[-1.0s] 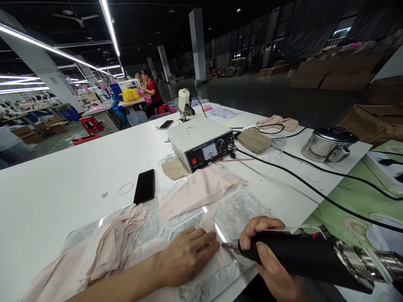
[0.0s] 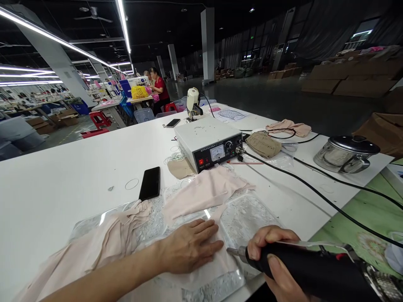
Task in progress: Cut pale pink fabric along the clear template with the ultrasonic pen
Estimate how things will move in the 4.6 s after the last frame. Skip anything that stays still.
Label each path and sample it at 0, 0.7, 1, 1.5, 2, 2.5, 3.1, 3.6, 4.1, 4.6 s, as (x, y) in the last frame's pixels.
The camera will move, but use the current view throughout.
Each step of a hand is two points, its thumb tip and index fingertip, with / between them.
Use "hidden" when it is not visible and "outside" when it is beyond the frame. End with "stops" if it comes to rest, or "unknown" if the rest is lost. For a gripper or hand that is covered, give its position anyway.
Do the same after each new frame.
black ultrasonic cutting pen: (302, 268) (280, 247) (274, 242) (278, 235) (269, 218) (283, 229) (275, 230) (276, 220) (273, 216) (278, 223)
pale pink fabric piece: (183, 277) (188, 280) (188, 281) (190, 281) (190, 277) (190, 276) (190, 276) stops
right hand: (267, 247)/(270, 245) (259, 230)/(263, 228) (254, 226)/(257, 225) (257, 219)/(261, 217) (245, 205)/(249, 202) (258, 216)/(260, 212) (250, 215)/(253, 215) (252, 208)/(254, 204) (250, 204)/(252, 201) (253, 210)/(254, 207)

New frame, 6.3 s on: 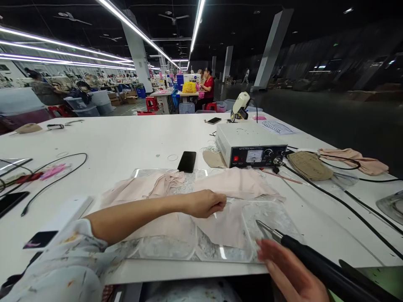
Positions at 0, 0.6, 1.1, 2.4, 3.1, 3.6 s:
pale pink fabric piece: (205, 225) (178, 228) (165, 218) (158, 223) (153, 190) (154, 194)
left hand: (219, 208)/(218, 212) (190, 221)/(191, 216) (146, 218)/(147, 223) (122, 215)/(131, 212) (132, 192)/(140, 188) (165, 179)/(168, 175)

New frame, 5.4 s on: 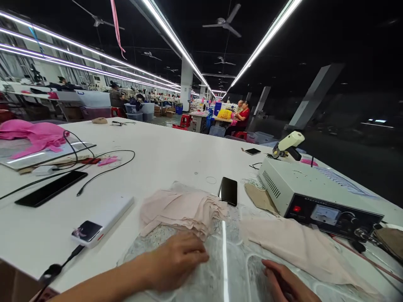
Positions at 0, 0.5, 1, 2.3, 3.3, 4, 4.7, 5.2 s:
pale pink fabric piece: (296, 247) (296, 247) (296, 247) hidden (248, 294) outside (268, 300) outside

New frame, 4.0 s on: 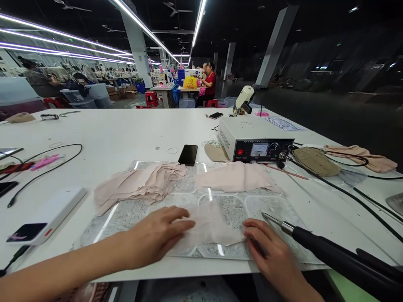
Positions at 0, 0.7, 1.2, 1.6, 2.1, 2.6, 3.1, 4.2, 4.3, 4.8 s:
black ultrasonic cutting pen: (340, 262) (340, 262) (340, 262) (340, 262) (340, 262) (369, 279) (384, 294) (370, 284) (370, 284) (362, 277)
pale pink fabric piece: (201, 226) (206, 222) (204, 224) (189, 226) (186, 224) (187, 225) (182, 228) stops
left hand: (179, 231)/(193, 226) (210, 231)/(223, 221) (214, 232)/(225, 225) (231, 251)/(250, 246) (229, 248)/(248, 248) (230, 250)/(243, 245) stops
right hand: (252, 237)/(245, 236) (265, 247)/(262, 253) (267, 244)/(256, 234) (268, 255)/(259, 238) (307, 273)/(306, 259) (327, 261)/(353, 251) (375, 266)/(366, 247) (342, 250)/(339, 248) (337, 247)/(336, 248) (331, 245)/(334, 242)

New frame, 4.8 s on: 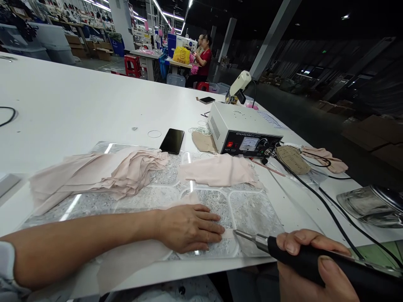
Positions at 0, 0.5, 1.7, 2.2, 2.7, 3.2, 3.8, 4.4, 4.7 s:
black ultrasonic cutting pen: (316, 264) (315, 265) (314, 265) (310, 265) (311, 265) (298, 259) (306, 261) (291, 257) (290, 256)
pale pink fabric piece: (156, 228) (157, 229) (152, 231) (151, 232) (151, 233) (149, 236) stops
left hand: (210, 251)/(223, 245) (210, 251)/(224, 246) (197, 246)/(207, 241) (197, 247)/(207, 240) (197, 248)/(207, 238) (195, 251)/(209, 242) stops
right hand: (318, 256)/(319, 252) (319, 253)/(319, 251) (312, 252)/(313, 249) (311, 252)/(314, 249) (316, 252)/(313, 250) (298, 247)/(300, 244) (306, 248)/(307, 245) (292, 242)/(294, 239) (287, 242)/(289, 240)

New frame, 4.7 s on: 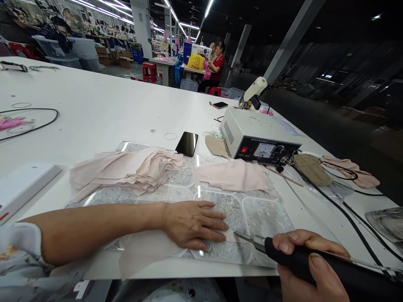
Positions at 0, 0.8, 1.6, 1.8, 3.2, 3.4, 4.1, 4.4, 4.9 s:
black ultrasonic cutting pen: (313, 264) (317, 274) (340, 278) (334, 273) (333, 264) (333, 264) (356, 266) (357, 266) (347, 268)
pale pink fabric piece: (166, 232) (167, 233) (174, 232) (174, 230) (176, 226) (176, 226) (178, 218) (178, 218) (173, 219)
left hand: (211, 252)/(224, 244) (211, 253)/(224, 241) (212, 235)/(227, 231) (209, 237)/(225, 229) (212, 236)/(237, 236) (212, 237)/(234, 239) (226, 247)/(210, 232) (221, 241)/(205, 229) (209, 234)/(205, 232)
right hand: (309, 250)/(311, 249) (315, 263)/(316, 262) (327, 260)/(330, 257) (325, 258)/(328, 253) (327, 250)/(328, 245) (327, 250)/(327, 243) (328, 244)/(323, 236) (329, 242)/(323, 234) (328, 247)/(324, 239)

